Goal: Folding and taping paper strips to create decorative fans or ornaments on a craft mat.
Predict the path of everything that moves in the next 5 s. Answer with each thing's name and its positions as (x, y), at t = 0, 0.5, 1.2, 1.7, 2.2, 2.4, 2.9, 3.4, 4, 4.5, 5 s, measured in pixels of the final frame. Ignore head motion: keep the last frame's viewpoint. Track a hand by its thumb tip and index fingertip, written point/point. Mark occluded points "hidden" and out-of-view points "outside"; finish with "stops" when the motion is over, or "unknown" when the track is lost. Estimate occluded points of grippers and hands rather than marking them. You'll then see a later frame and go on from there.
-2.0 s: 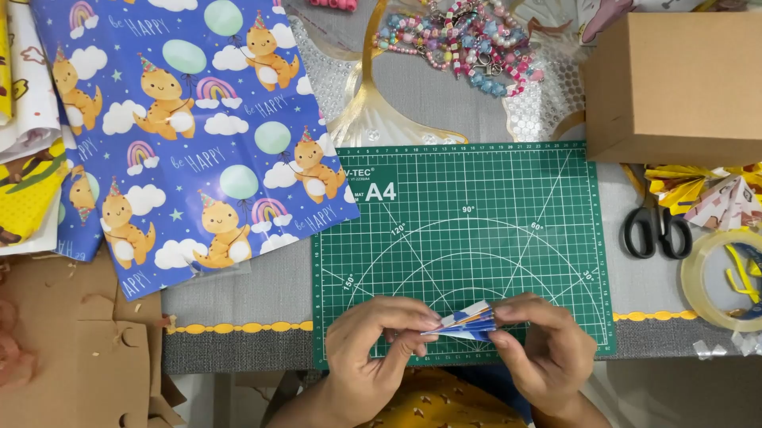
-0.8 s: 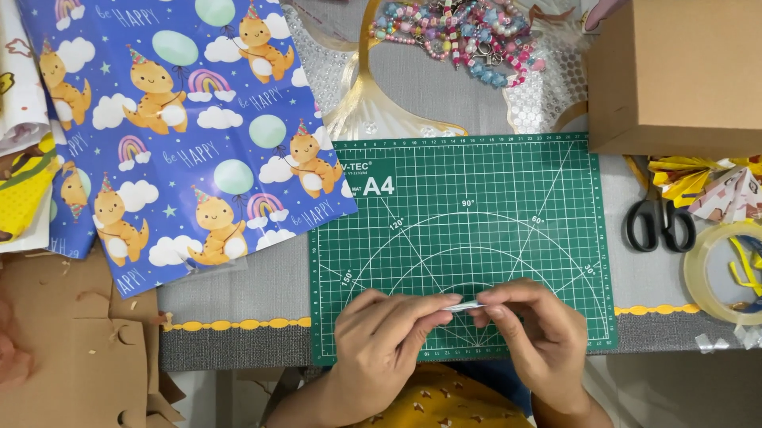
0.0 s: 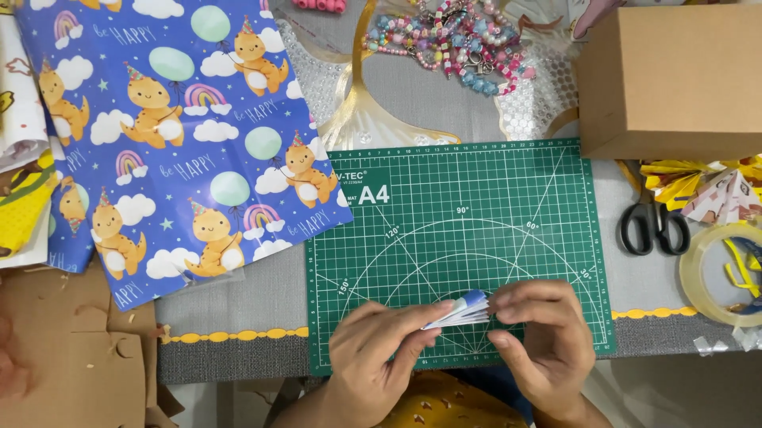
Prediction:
pleated blue and white paper fan: (462, 311) (465, 325) (453, 332) (454, 334) (454, 333) (453, 334) (446, 339) (440, 338) (448, 320) (452, 322) (456, 329)
left hand: (433, 325)/(443, 305) (421, 327)/(444, 322) (434, 340)/(438, 323) (438, 338)/(448, 324) (435, 335)/(450, 319) (435, 336)/(452, 320) (432, 336)/(452, 328) (427, 346)/(452, 320) (428, 336)/(457, 292) (448, 341)/(446, 297) (434, 329)/(430, 310)
right hand: (495, 328)/(505, 312) (502, 328)/(498, 320) (487, 343)/(494, 338) (488, 335)/(502, 338) (486, 348)/(504, 350) (486, 351)/(506, 352) (483, 346)/(506, 338) (488, 344)/(499, 334) (470, 322)/(487, 328) (491, 316)/(489, 314) (460, 340)/(458, 320)

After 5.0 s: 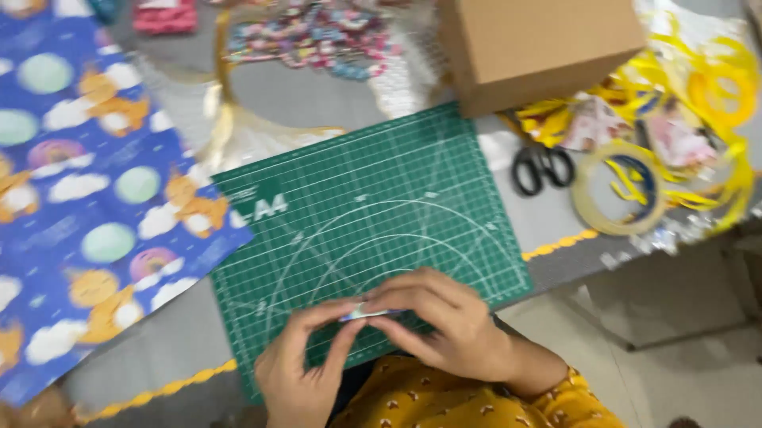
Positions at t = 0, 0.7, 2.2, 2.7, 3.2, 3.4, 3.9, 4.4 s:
pleated blue and white paper fan: (369, 314) (361, 284) (364, 271) stops
roll of clear tape: (619, 189) (619, 189) (471, 244) (474, 254) (474, 239) (460, 242) (473, 245) (492, 256)
left hand: (356, 320)/(350, 302) (337, 302)/(336, 285) unknown
right hand: (373, 324)/(366, 305) (515, 232)/(539, 207) (511, 289)/(507, 271) (510, 283)/(511, 261) (529, 228)/(503, 219) (519, 223)/(505, 225) (549, 241)/(521, 238) (573, 274)/(537, 257)

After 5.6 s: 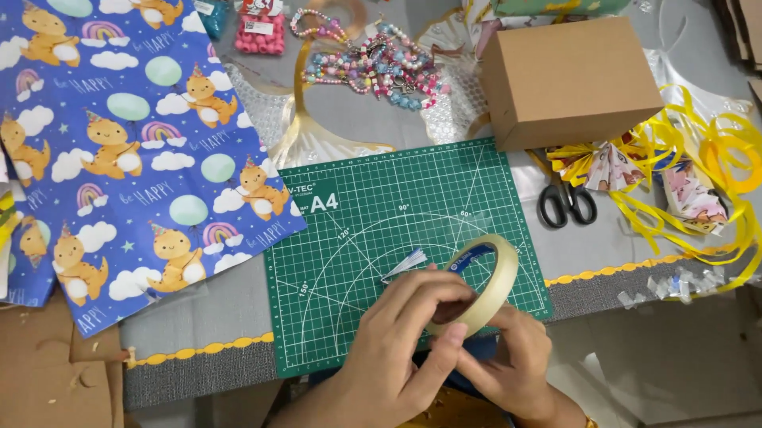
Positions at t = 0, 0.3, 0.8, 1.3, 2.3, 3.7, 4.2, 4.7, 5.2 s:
roll of clear tape: (476, 287) (476, 292) (436, 297) (473, 345) (476, 347) (485, 334) (475, 359) (466, 356) (465, 354)
left hand: (462, 325)/(474, 298) (465, 335)/(490, 310) (445, 355)/(456, 355) (460, 368)/(483, 366) (462, 363)/(491, 371) (458, 329)/(484, 329) (505, 377)/(489, 349) (493, 371)/(471, 349) (481, 366)/(465, 350)
right hand: (443, 342)/(466, 315) (443, 341)/(466, 321) (497, 357)/(505, 345) (491, 326)/(495, 313) (490, 324)/(489, 318) (528, 327)/(504, 314) (526, 344)/(498, 330) (516, 346)/(489, 332) (511, 346)/(485, 329)

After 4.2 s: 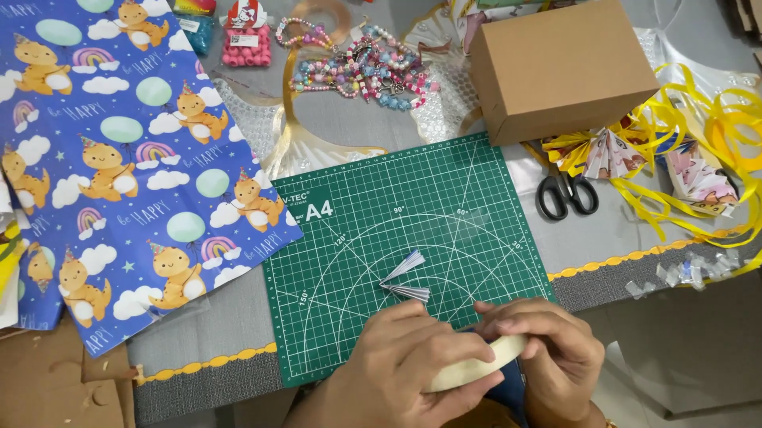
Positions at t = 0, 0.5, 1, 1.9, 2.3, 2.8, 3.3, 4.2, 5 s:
roll of clear tape: (473, 359) (465, 356) (463, 354) (465, 350) (462, 349) (463, 351) (463, 349) (455, 334) (437, 297)
left hand: (502, 376)/(484, 349) (491, 371)/(467, 349) (480, 366)/(461, 351) (475, 361)/(450, 363) (476, 359)/(458, 350) (477, 363)/(458, 355) (476, 366)/(448, 357) (446, 373)/(441, 380) (446, 369)/(471, 331)
right hand: (526, 340)/(497, 328) (516, 343)/(490, 330) (510, 344)/(485, 327) (502, 346)/(478, 326) (500, 344)/(479, 327) (500, 346)/(478, 328) (499, 344)/(477, 327) (509, 323)/(480, 325) (502, 356)/(506, 341)

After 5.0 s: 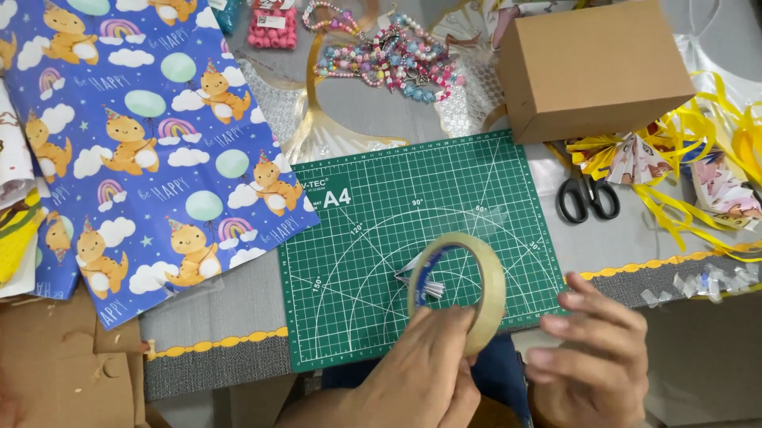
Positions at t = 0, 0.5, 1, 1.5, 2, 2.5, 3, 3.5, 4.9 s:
roll of clear tape: (457, 294) (438, 282) (490, 377) (483, 385) (478, 368) (469, 368) (471, 361) (455, 353) (439, 371)
black-handled scissors: (582, 188) (582, 188) (582, 188) (582, 188) (582, 188) (582, 188) (582, 188) (583, 187) (525, 378)
left hand: (464, 366)/(490, 330) (465, 362)/(469, 297) (524, 427)/(511, 324) outside/(532, 332) (511, 421)/(473, 276) (497, 396)/(499, 309) (499, 392)/(497, 321) (493, 417)/(505, 321) (466, 410)/(495, 329)
right hand: (523, 357)/(527, 342) (487, 335)/(489, 326) (550, 331)/(528, 359) (549, 311)/(535, 316) (495, 327)/(488, 323) (510, 317)/(516, 319) (495, 307)/(499, 308) (571, 204)/(594, 190) (536, 412)/(504, 373)

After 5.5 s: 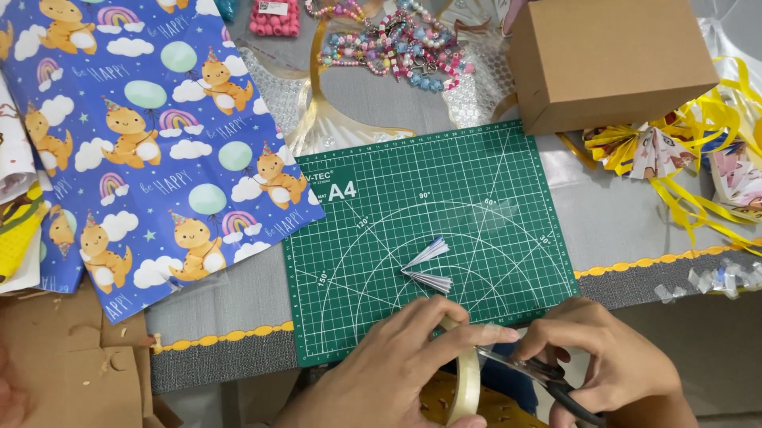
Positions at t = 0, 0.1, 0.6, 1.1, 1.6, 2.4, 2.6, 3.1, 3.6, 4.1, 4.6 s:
pleated blue and white paper fan: (429, 266) (429, 266) (429, 266) (429, 266) (429, 266) (429, 266) (429, 266) (429, 266) (426, 288) (433, 279) (434, 281)
roll of clear tape: (460, 372) (460, 372) (456, 383) (467, 349) (679, 212) (654, 218) stops
black-handled scissors: (543, 378) (542, 376) (576, 227) (569, 221) stops
small piece of clear tape: hidden hidden (493, 308) (396, 326) (451, 278) (462, 311) (463, 322) (470, 294) (475, 271) (481, 249) (462, 269)
left hand: (488, 411)/(514, 332) (488, 411)/(513, 331) outside/(492, 298) (444, 328)/(465, 297) (469, 336)/(455, 274) (449, 311)/(470, 313) (435, 311)/(460, 326) (431, 299)/(403, 238) (418, 296)/(413, 280) (416, 306)/(422, 290) (428, 310)/(425, 292)
right hand: (550, 407)/(517, 372) (547, 412)/(518, 372) (580, 271)/(605, 237) (517, 413)/(484, 369) (634, 243)/(636, 225) (471, 314)/(468, 303) (475, 318)/(471, 317) (444, 315)/(492, 216) (452, 297)/(472, 246) (461, 317)/(485, 238) (464, 308)/(469, 257)

